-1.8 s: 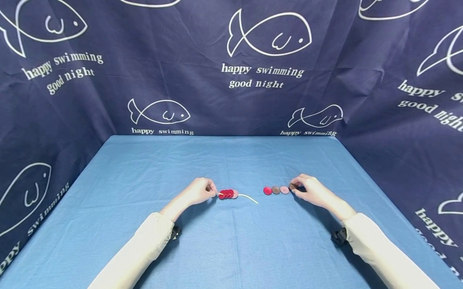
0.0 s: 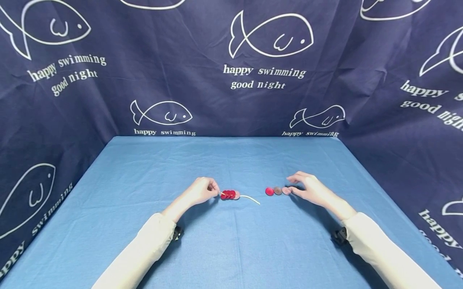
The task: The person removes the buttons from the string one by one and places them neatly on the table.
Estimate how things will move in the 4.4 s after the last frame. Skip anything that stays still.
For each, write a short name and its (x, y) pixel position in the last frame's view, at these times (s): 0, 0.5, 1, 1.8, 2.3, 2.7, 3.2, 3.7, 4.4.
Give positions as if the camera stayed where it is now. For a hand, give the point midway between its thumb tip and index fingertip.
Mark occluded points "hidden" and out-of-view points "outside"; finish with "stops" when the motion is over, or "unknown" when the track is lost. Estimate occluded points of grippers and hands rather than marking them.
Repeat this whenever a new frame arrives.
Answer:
right hand: (294, 184) (282, 186) (275, 185) (262, 186) (257, 188) (252, 190) (247, 191) (241, 193) (238, 196)

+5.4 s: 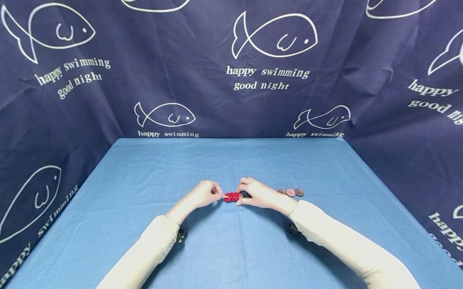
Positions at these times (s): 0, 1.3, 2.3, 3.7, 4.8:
pink button: (241, 197) (242, 195) (247, 194) (254, 193) (257, 192)
right hand: (241, 201) (244, 199) (250, 196) (256, 195) (260, 195)

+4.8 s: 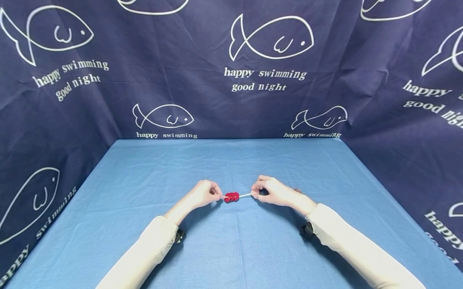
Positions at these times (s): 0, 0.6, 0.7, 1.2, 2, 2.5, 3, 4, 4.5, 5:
pink button: (255, 193) (257, 193) (258, 193) (259, 192) (263, 192) (264, 192) (265, 192) (267, 191) stops
right hand: (258, 195) (260, 195) (261, 195) (262, 194) (266, 194) (267, 194) (269, 194) (270, 193) stops

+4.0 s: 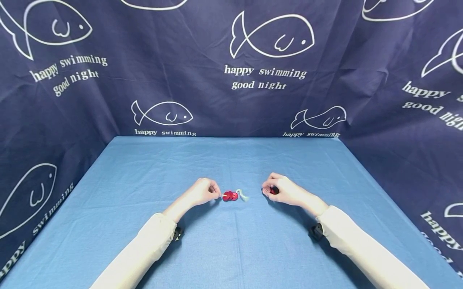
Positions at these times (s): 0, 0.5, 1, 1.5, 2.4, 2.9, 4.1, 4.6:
pink button: (265, 190) (268, 189) (269, 189) (271, 189) (277, 188) (281, 188) (288, 188) (290, 187)
right hand: (269, 192) (271, 191) (272, 190) (275, 189) (282, 188) (284, 188) (291, 189) (293, 187)

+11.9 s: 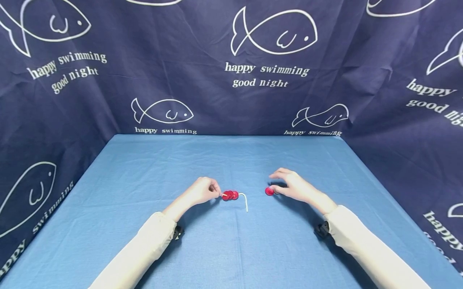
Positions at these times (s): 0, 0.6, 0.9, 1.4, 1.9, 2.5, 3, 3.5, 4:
right hand: (275, 183) (265, 184) (260, 184) (252, 185) (244, 188) (240, 192) (237, 196) stops

